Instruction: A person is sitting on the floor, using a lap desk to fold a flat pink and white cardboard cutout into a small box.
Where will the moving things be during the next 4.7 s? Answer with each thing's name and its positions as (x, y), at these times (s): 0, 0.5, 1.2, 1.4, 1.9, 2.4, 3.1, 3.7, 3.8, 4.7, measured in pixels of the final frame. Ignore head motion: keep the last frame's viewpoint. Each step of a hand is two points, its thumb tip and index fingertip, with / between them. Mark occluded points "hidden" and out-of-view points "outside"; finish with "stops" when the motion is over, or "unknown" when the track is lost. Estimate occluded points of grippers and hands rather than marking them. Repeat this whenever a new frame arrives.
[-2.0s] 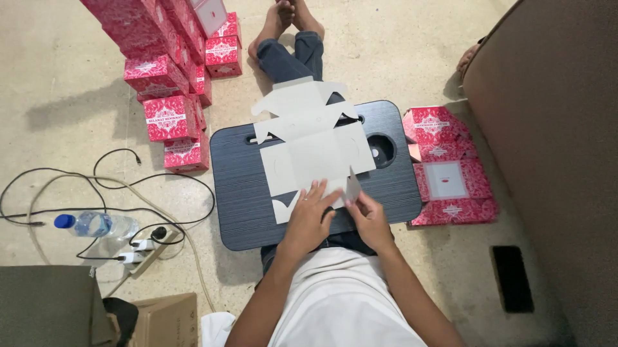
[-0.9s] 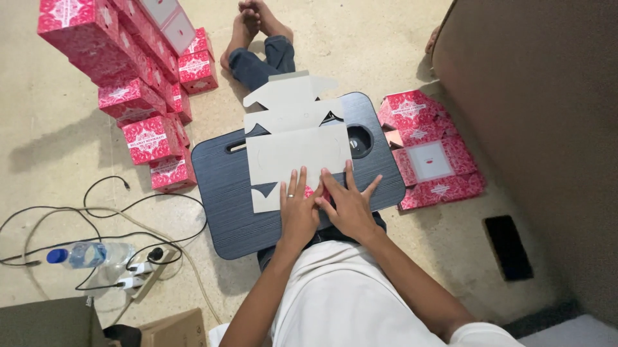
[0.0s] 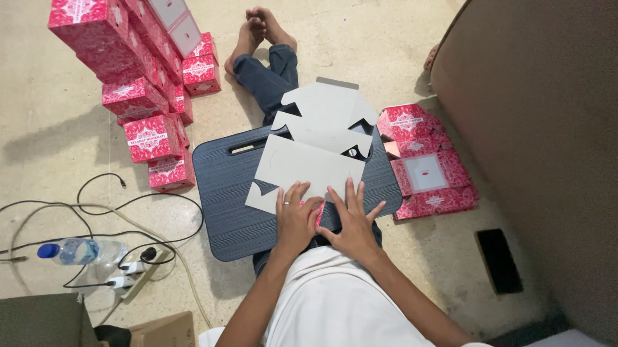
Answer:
pink and white cardboard box cutout: (317, 152) (317, 153) (317, 154) (315, 153) (315, 155) (319, 155) (315, 152) (311, 152) (310, 151) (297, 174)
left hand: (320, 210)/(322, 202) (321, 212)/(324, 202) (319, 212)/(324, 205) (318, 211)/(323, 202) (318, 213)/(318, 190) (318, 220)/(313, 186) (314, 223)/(316, 194) (318, 217)/(316, 194) (315, 218)/(315, 192) (331, 223)/(316, 190)
right hand: (318, 232)/(328, 189) (318, 228)/(330, 189) (322, 214)/(333, 186) (323, 206)/(332, 179) (319, 206)/(331, 183) (315, 213)/(318, 188) (317, 219)/(310, 192) (312, 195)/(322, 156) (313, 217)/(318, 163) (321, 239)/(312, 209)

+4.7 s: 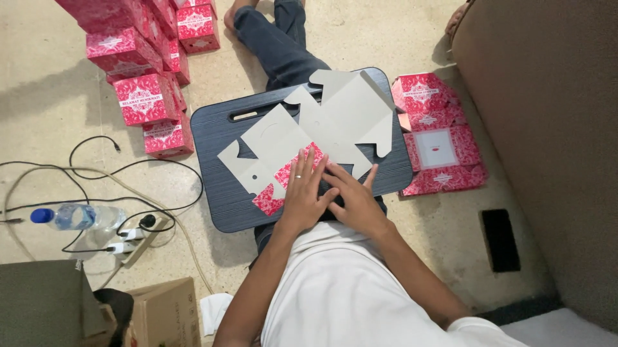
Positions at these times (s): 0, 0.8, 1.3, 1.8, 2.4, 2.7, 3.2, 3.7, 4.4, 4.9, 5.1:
pink and white cardboard box cutout: (307, 138) (313, 139) (311, 139) (302, 145) (301, 149) (302, 149) (299, 150) (300, 148) (301, 152) (322, 124) (341, 118)
left hand: (341, 191)/(326, 156) (337, 195)/(336, 163) (338, 197)/(337, 164) (327, 188)/(321, 181) (321, 183)/(314, 186) (320, 184)/(314, 184) (324, 189)/(314, 181) (325, 189)/(315, 182) (246, 209)/(236, 205) (295, 178)/(286, 186) (319, 167)/(310, 177)
right hand: (329, 206)/(321, 176) (371, 179)/(389, 146) (351, 195)/(351, 135) (348, 191)/(360, 151) (370, 180)/(366, 171) (360, 162)/(371, 138) (351, 164)/(397, 133) (391, 149)/(413, 124) (390, 144)/(393, 148) (346, 153)/(335, 154) (312, 183)/(314, 179)

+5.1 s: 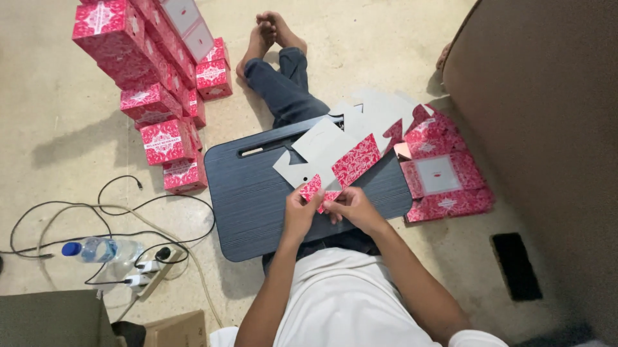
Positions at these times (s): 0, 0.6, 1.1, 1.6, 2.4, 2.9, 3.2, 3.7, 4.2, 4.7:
pink and white cardboard box cutout: (348, 145) (353, 144) (360, 160) (349, 161) (346, 169) (337, 173) (327, 181) (327, 175) (321, 176) (314, 177)
left hand: (329, 189)/(322, 199) (329, 202)/(331, 218) (316, 198)/(315, 216) (335, 208)/(333, 218) (331, 213)/(330, 217) (330, 201)/(329, 217) (351, 216)/(348, 223) (341, 212)/(341, 225) (327, 211)/(323, 221) (364, 209)/(349, 206)
right hand: (324, 205)/(326, 202) (332, 199)/(333, 204) (346, 192)/(344, 199) (338, 207)/(347, 219) (341, 208)/(344, 220) (358, 195)/(343, 213) (344, 206)/(343, 223) (337, 208)/(336, 228) (343, 203)/(347, 216) (340, 206)/(344, 219)

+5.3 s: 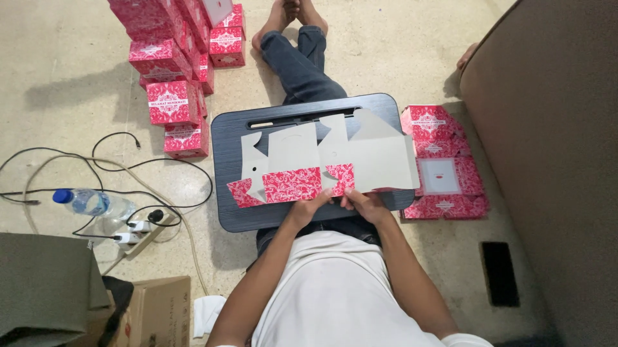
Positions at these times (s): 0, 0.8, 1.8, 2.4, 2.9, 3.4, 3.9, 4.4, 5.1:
pink and white cardboard box cutout: (323, 159) (311, 161) (292, 161) (284, 161) (276, 162) (273, 163) (279, 157) (289, 158) (342, 124)
left hand: (338, 191)/(336, 192) (337, 192)/(332, 202) (333, 196)/(330, 198) (330, 186)/(333, 205) (333, 188)/(335, 205) (331, 188)/(331, 203) (336, 191)/(331, 190) (333, 197)/(328, 191) (351, 173)/(344, 171)
right hand: (346, 190)/(342, 204) (344, 193)/(345, 205) (349, 189)/(341, 206) (357, 179)/(342, 201) (344, 191)/(343, 209) (354, 185)/(343, 199) (343, 195)/(344, 204) (342, 207)/(347, 215) (362, 185)/(357, 195)

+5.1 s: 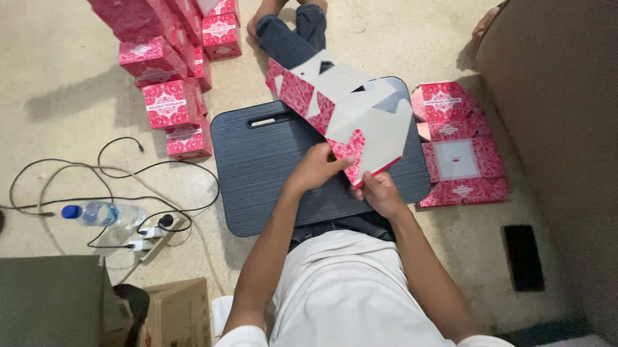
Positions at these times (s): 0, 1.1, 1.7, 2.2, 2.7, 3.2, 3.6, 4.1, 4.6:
pink and white cardboard box cutout: (338, 111) (345, 115) (336, 112) (343, 110) (333, 109) (342, 108) (352, 118) (358, 126) (358, 124)
left hand: (349, 163)/(343, 160) (352, 185)/(340, 204) (315, 181)/(305, 178) (321, 176)/(300, 143) (312, 178)/(295, 146) (316, 182)/(308, 146) (322, 174)/(311, 151) (322, 171)/(315, 154) (322, 169)/(316, 156)
right hand: (363, 173)/(359, 184) (377, 171)/(366, 189) (361, 166)/(354, 188) (350, 170)/(357, 155) (352, 161)/(353, 154) (337, 181)/(341, 154) (322, 208)/(319, 188) (318, 223)/(312, 199) (325, 202)/(318, 184)

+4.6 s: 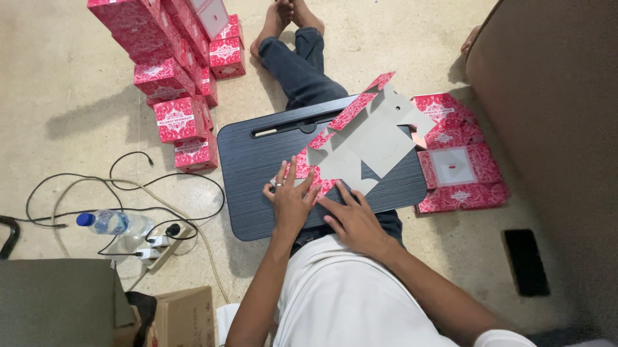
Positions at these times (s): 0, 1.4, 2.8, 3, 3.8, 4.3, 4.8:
pink and white cardboard box cutout: (354, 143) (359, 162) (361, 163) (358, 164) (358, 174) (358, 169) (349, 177)
left hand: (321, 186)/(315, 174) (315, 200)/(312, 186) (316, 200)/(314, 185) (314, 202)/(312, 187) (312, 205)/(310, 190) (308, 206)/(309, 191) (323, 209)/(324, 187)
right hand: (324, 218)/(318, 201) (360, 199)/(361, 184) (356, 186)/(344, 183) (353, 215)/(350, 186) (379, 224)/(370, 190) (382, 200)/(380, 186) (351, 194)/(361, 172)

